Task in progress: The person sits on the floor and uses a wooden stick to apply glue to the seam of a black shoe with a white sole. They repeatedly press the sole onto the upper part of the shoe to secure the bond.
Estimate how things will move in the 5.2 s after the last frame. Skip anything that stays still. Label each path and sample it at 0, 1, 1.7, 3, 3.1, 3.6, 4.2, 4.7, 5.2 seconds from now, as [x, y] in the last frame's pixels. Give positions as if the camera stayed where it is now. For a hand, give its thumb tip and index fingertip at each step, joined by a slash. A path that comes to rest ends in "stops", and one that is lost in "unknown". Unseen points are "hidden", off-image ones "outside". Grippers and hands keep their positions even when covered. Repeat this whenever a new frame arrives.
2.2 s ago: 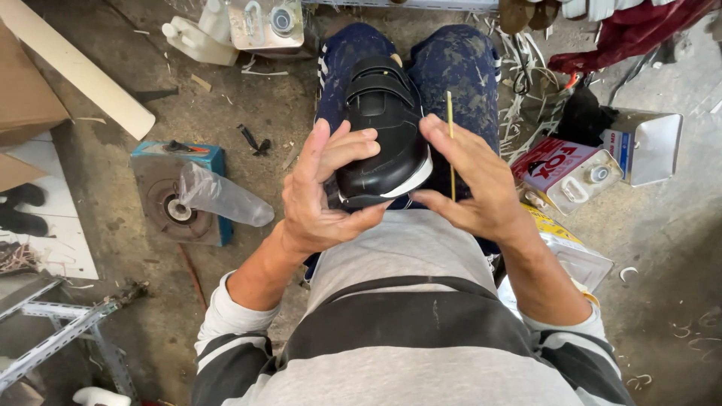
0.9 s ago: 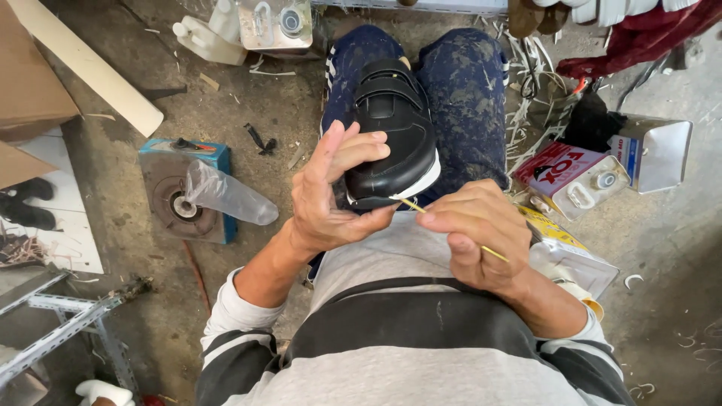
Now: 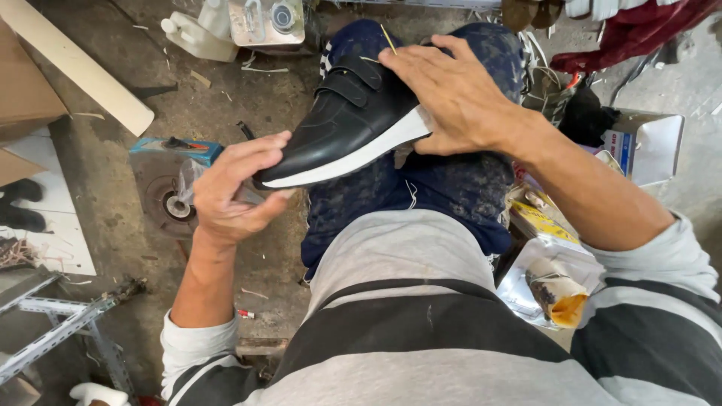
black leather shoe upper with straps: [344, 116] [357, 116] [359, 109] [365, 112] [365, 112] [365, 115] [357, 116] stops
white shoe sole: [359, 156] [370, 145] [374, 142] [383, 144] [382, 145] [382, 146] [373, 149] stops
thin wooden stick: [394, 48] [392, 63] [419, 89] [439, 129] [429, 130] [430, 144] [429, 103] [402, 173] [365, 182]
left hand: [296, 181]/[275, 146] [326, 157]/[383, 146] [320, 154]/[396, 148] [332, 159]/[400, 149] [330, 158]/[401, 150] [336, 162]/[397, 150] [332, 169]/[374, 162] [338, 171]/[377, 162] [344, 173]/[363, 160]
right hand: [410, 146]/[390, 53] [414, 138]/[380, 69] [407, 148]/[397, 88] [430, 124]/[421, 127] [426, 126]/[418, 128] [408, 143]/[395, 137] [411, 139]/[406, 107] [392, 175]/[380, 154] [350, 188]/[345, 180]

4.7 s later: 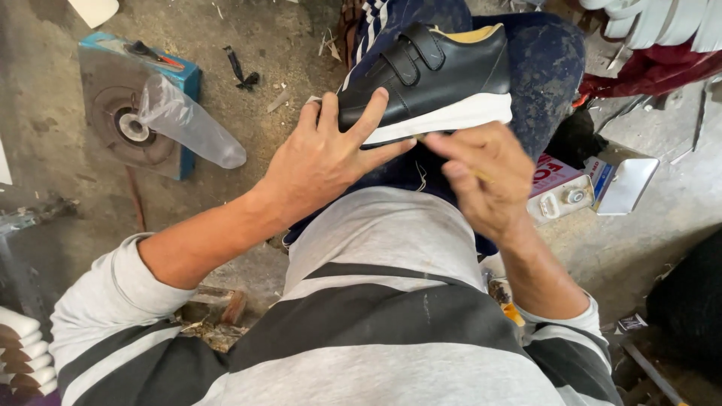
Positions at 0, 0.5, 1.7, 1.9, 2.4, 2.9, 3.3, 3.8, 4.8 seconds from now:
black leather shoe upper with straps: [420, 81] [414, 83] [440, 85] [482, 99] [400, 150] [389, 140] [399, 141] [442, 151] [459, 137]
white shoe sole: [426, 123] [422, 125] [439, 131] [462, 176] [404, 222] [390, 217] [394, 215] [420, 217] [461, 211]
thin wooden stick: [457, 159] [414, 159] [547, 16] [626, 54] [474, 115] [468, 133] [481, 137] [527, 154] [481, 272]
left hand: [372, 137]/[422, 138] [378, 141]/[405, 132] [329, 124]/[398, 145] [374, 118]/[395, 123] [397, 218]/[387, 114] [379, 214]/[374, 135] [405, 225]/[391, 137] [445, 243]/[464, 118] [511, 244]/[543, 125]
right hand: [447, 158]/[435, 131] [397, 162]/[389, 150] [482, 150]/[524, 20] [480, 187]/[587, 49] [405, 218]/[450, 110] [416, 205]/[449, 135] [420, 201]/[460, 139] [452, 207]/[504, 147] [456, 277]/[469, 245]

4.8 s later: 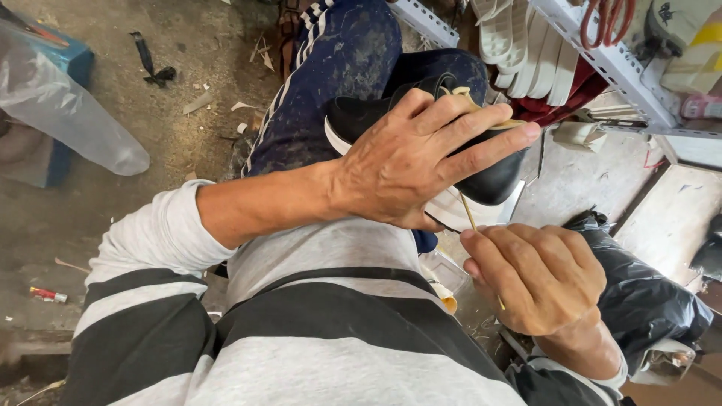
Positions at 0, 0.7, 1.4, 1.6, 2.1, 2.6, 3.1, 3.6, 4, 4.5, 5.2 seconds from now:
black leather shoe upper with straps: [446, 141] [449, 143] [463, 146] [445, 148] [384, 147] [368, 147] [395, 147] [418, 151] [405, 147] [466, 128] [450, 103]
white shoe sole: [446, 205] [458, 212] [498, 222] [490, 228] [418, 230] [401, 228] [430, 235] [452, 238] [433, 230] [518, 201] [468, 134]
thin wooden stick: [482, 250] [497, 268] [515, 270] [508, 268] [459, 248] [427, 183] [441, 161] [473, 259] [463, 244] [517, 157] [515, 141]
left hand: [478, 234]/[527, 132] [468, 255]/[515, 123] [464, 220]/[485, 113] [439, 222]/[463, 133] [383, 225]/[380, 170] [363, 216]/[357, 161] [399, 229]/[417, 170] [407, 243]/[425, 166] [392, 225]/[400, 164] [474, 209]/[508, 130] [367, 125]/[371, 83]
right hand: [462, 257]/[466, 230] [485, 274]/[482, 246] [518, 286]/[497, 250] [523, 289]/[488, 253] [480, 265]/[434, 245] [397, 242]/[415, 187] [390, 222]/[430, 155] [497, 286]/[451, 252] [489, 251]/[435, 233] [483, 205]/[516, 142] [506, 138]/[514, 106]

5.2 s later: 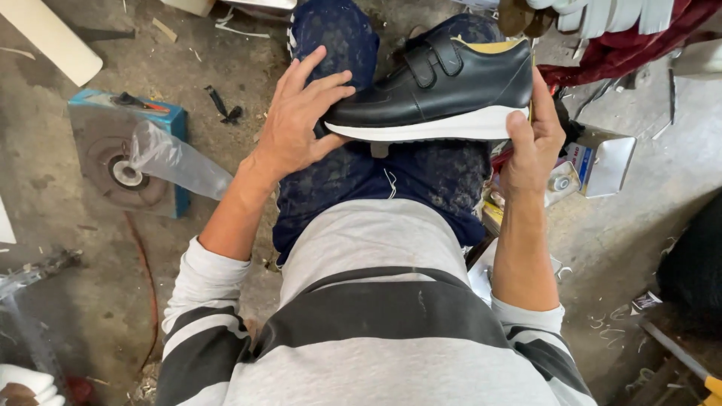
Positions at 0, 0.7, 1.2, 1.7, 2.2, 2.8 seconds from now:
black leather shoe upper with straps: [438, 87] [447, 77] [447, 114] [376, 65] [316, 88] [265, 125]
white shoe sole: [431, 127] [414, 174] [416, 209] [416, 209] [416, 209] [435, 148]
thin wooden stick: [530, 111] [509, 166] [516, 133] [527, 85] [497, 119] hidden
left hand: [357, 131]/[350, 91] [430, 127]/[441, 23] [444, 203]/[451, 35] [361, 135]/[353, 70] [256, 73]/[320, 58] [215, 112]/[284, 73]
right hand: [510, 112]/[527, 67] [470, 188]/[517, 128] [430, 148]/[456, 107] [463, 145]/[505, 108] [430, 168]/[466, 112] [461, 195]/[481, 141]

